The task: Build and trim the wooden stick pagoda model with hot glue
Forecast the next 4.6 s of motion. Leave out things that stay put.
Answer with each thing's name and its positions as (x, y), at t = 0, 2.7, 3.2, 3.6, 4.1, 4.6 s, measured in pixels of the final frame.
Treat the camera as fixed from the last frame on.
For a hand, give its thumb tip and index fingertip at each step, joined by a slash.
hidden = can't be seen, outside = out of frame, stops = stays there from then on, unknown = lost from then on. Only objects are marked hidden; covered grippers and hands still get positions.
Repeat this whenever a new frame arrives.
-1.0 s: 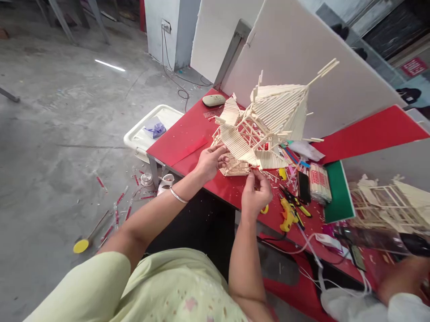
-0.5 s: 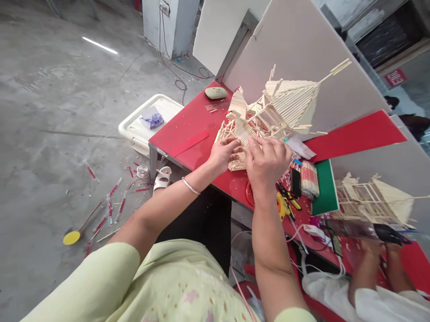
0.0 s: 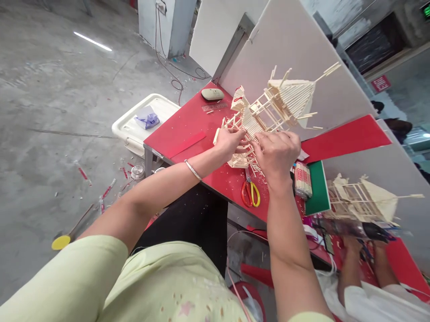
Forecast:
wooden stick pagoda model: (263, 116) (282, 119) (285, 118) (284, 117) stops
scissors with red and yellow handles: (250, 186) (296, 199) (284, 168) (286, 166) (280, 162) (278, 162)
left hand: (249, 130)/(245, 134) (267, 114)/(258, 108) (268, 116)/(259, 112) (266, 115)/(258, 111) (264, 110)/(258, 112) (265, 110)/(259, 112)
right hand: (255, 141)/(254, 135) (314, 202)/(283, 191) (305, 155)/(278, 159) (303, 151)/(279, 158) (298, 145)/(276, 154) (298, 145)/(277, 156)

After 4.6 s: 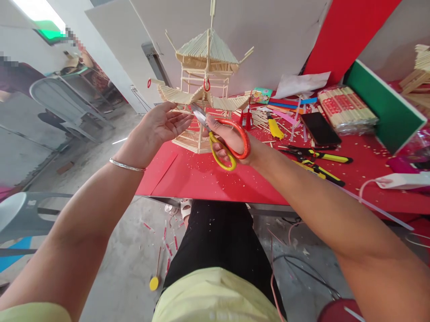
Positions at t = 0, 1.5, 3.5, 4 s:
scissors with red and yellow handles: (222, 138) (223, 136) (231, 143) (232, 141)
right hand: (206, 111)/(205, 136) (197, 130)/(219, 143) (219, 124)/(208, 142) (218, 122)/(206, 142)

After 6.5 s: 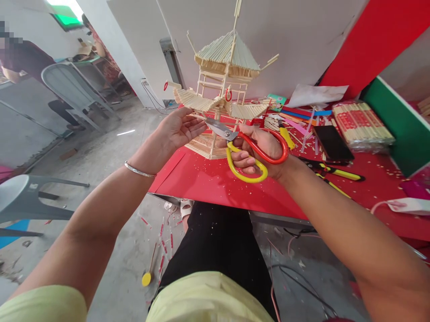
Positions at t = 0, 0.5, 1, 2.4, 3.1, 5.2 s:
wooden stick pagoda model: (220, 94) (221, 94) (220, 95) (219, 114) (220, 108) (228, 95)
scissors with red and yellow handles: (247, 147) (238, 149) (226, 156) (224, 172) (236, 197) (252, 166)
left hand: (195, 110)/(195, 110) (195, 112)/(193, 110) (193, 118)/(191, 113) (194, 136)/(195, 133) (193, 138)/(190, 130) (242, 116)/(244, 124)
right hand: (236, 129)/(223, 146) (217, 138)/(224, 153) (217, 155)/(227, 165) (207, 163)/(222, 178) (226, 186)/(221, 194) (250, 138)/(237, 154)

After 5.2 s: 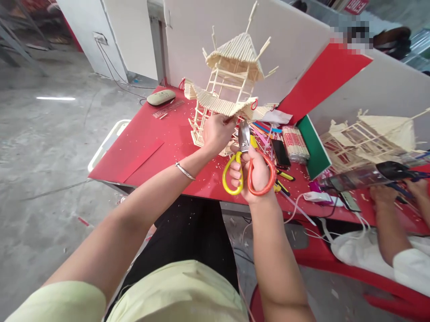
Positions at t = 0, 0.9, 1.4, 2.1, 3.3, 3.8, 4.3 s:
wooden stick pagoda model: (225, 94) (229, 103) (231, 107) (233, 101) (238, 104) stops
scissors with red and yellow handles: (247, 161) (249, 166) (253, 167) (260, 154) (260, 152) (265, 159) (259, 182)
right hand: (250, 137)/(234, 150) (257, 140)/(243, 158) (257, 142)/(245, 158) (255, 132)/(252, 146) (270, 133)/(254, 139) (281, 132)/(256, 140) (252, 172)/(248, 175)

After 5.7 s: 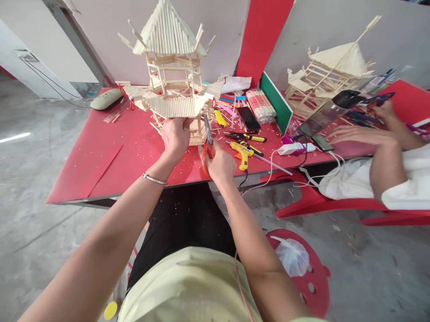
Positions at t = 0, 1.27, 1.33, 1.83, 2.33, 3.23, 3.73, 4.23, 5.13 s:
wooden stick pagoda model: (175, 85) (168, 98) (167, 98) (165, 100) (152, 97) (150, 92) (147, 94) (141, 90) (130, 82)
scissors with red and yellow handles: (208, 148) (197, 155) (196, 154) (194, 158) (187, 157) (184, 163) (190, 161) (196, 160) (190, 157)
left hand: (188, 119)/(189, 123) (181, 131)/(182, 136) (181, 131)/(182, 136) (178, 133)/(179, 140) (161, 134)/(165, 135) (151, 128)/(153, 128) (145, 143)/(148, 145) unknown
right hand: (201, 149)/(211, 140) (189, 149)/(193, 149) (190, 151)/(197, 148) (188, 152)/(188, 154) (179, 147)/(183, 160) (180, 150)/(171, 157) unknown

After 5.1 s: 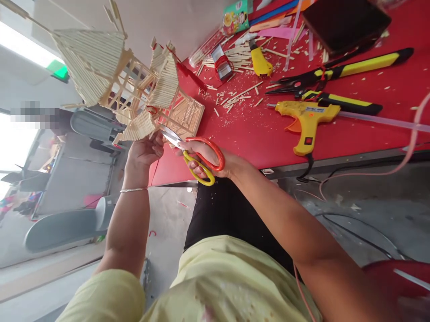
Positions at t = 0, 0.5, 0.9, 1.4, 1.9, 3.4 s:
scissors with red and yellow handles: (193, 154) (191, 150) (190, 152) (189, 152) hidden (188, 133)
right hand: (178, 138)/(183, 155) (176, 136)/(177, 151) (169, 143)/(186, 154) (168, 144)/(191, 157) unknown

